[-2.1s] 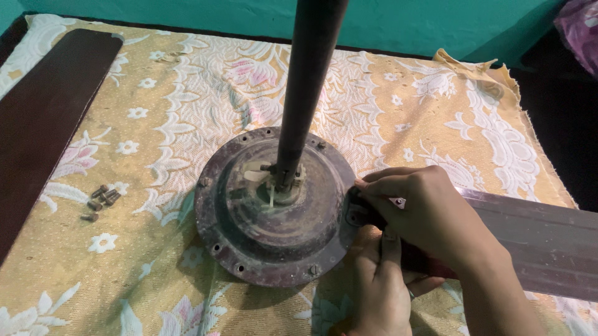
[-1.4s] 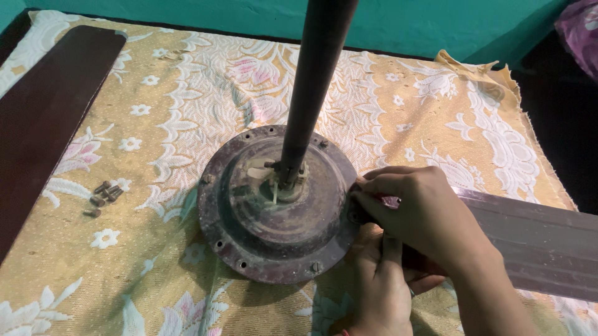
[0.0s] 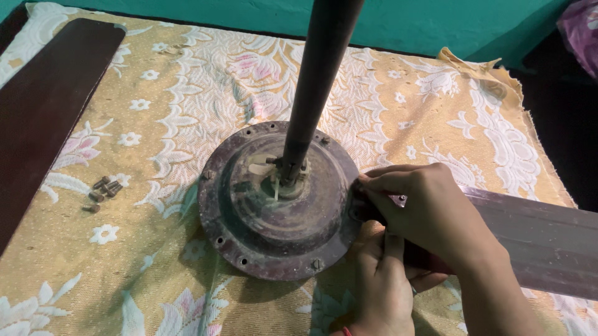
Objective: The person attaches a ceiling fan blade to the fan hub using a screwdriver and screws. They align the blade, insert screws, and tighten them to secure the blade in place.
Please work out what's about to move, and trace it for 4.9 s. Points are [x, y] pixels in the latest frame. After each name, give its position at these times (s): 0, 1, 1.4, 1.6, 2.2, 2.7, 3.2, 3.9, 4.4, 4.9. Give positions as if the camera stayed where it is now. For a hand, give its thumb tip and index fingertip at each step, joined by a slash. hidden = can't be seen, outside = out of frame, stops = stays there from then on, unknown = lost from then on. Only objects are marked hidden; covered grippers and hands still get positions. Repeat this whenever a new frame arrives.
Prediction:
maroon fan blade with metal bracket: [523, 241] [523, 242] [523, 242] [521, 241] [518, 239] [520, 241] [517, 240] [528, 250] [545, 271] [561, 289]
left hand: [393, 224]/[411, 226] [396, 224]/[415, 232] [395, 223]/[408, 228] [395, 222]/[407, 227] [397, 224]/[421, 234] [396, 224]/[410, 227] [394, 222]/[403, 225] [394, 223]/[402, 226] [413, 245]/[421, 247] [365, 316]/[362, 295]

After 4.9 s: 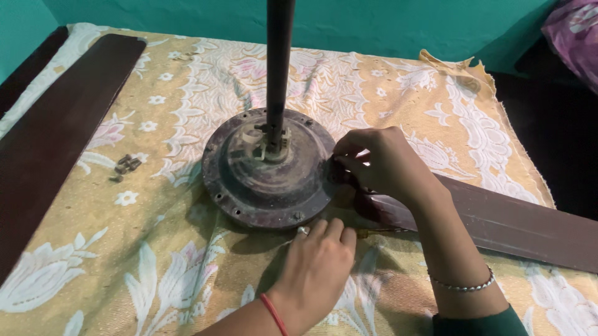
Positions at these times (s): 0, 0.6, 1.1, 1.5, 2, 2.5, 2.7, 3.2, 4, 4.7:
maroon fan blade with metal bracket: [495, 222] [495, 223] [497, 216] [495, 213] [489, 210] [491, 210] [492, 213] [493, 215] [490, 218] [491, 220]
yellow-handled screwdriver: [363, 233] [331, 238] [357, 50] [372, 41] [357, 52] [363, 61] [370, 58] [370, 58] [379, 43] [381, 38]
left hand: [343, 264]/[340, 247] [320, 254]/[311, 246] [366, 39]/outside [388, 48]/outside [381, 45]/outside [395, 58]/[364, 7] [409, 60]/[389, 8] [407, 65]/[393, 2] [408, 40]/outside [408, 37]/outside
right hand: [348, 161]/[338, 148] [347, 160]/[341, 128] [347, 160]/[347, 132] [349, 162]/[346, 127] [346, 162]/[343, 131] [350, 163]/[345, 136] [350, 166]/[346, 146] [345, 169]/[338, 160] [339, 167]/[333, 157] [339, 168]/[333, 158]

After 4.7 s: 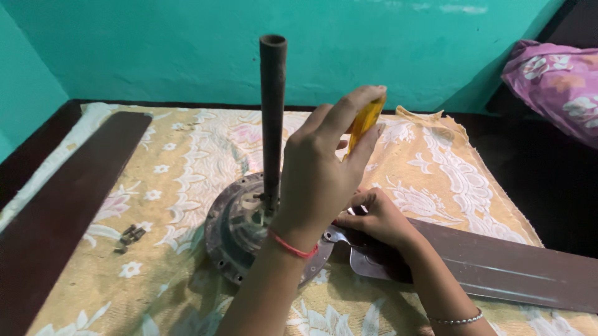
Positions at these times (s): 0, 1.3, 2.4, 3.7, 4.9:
right hand: [336, 221]/[329, 211] [336, 222]/[331, 216] [335, 224]/[329, 217] [335, 224]/[329, 216] [390, 230]/[410, 205]

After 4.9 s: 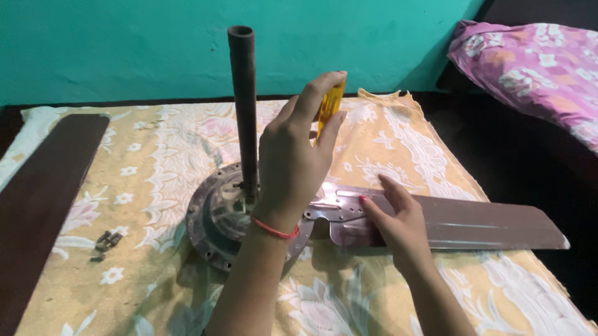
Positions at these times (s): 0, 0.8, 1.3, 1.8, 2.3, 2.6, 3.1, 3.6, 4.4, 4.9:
maroon fan blade with metal bracket: [444, 223] [439, 224] [452, 214] [452, 192] [444, 215] [441, 216] [443, 211] [447, 206] stops
left hand: [341, 111]/[334, 75] [341, 113]/[333, 78] [339, 111]/[332, 80] [340, 113]/[333, 78] [348, 112]/[337, 75] [347, 113]/[340, 70] [342, 114]/[336, 69] [346, 106]/[342, 61] [341, 112]/[335, 70] [346, 115]/[341, 67]
right hand: [363, 200]/[378, 176] [403, 236]/[393, 232] [402, 216]/[399, 216] [412, 207]/[410, 204] [404, 227]/[397, 225] [401, 231]/[402, 213] [400, 226]/[402, 207] [399, 220]/[394, 216] stops

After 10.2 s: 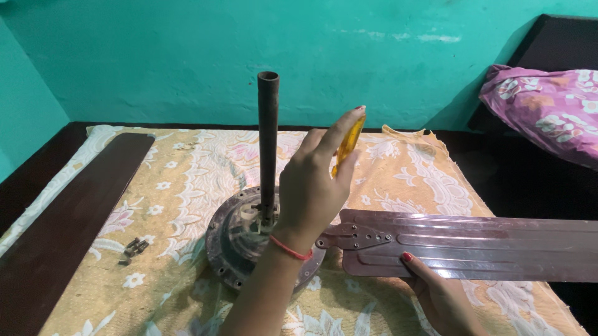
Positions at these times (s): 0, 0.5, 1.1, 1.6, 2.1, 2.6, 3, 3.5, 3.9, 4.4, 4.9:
left hand: [356, 154]/[358, 107] [360, 155]/[354, 110] [350, 148]/[349, 108] [352, 147]/[346, 110] [359, 153]/[353, 109] [357, 156]/[353, 112] [353, 154]/[348, 109] [350, 152]/[350, 107] [349, 151]/[345, 105] [349, 149]/[350, 105] [361, 155]/[353, 109]

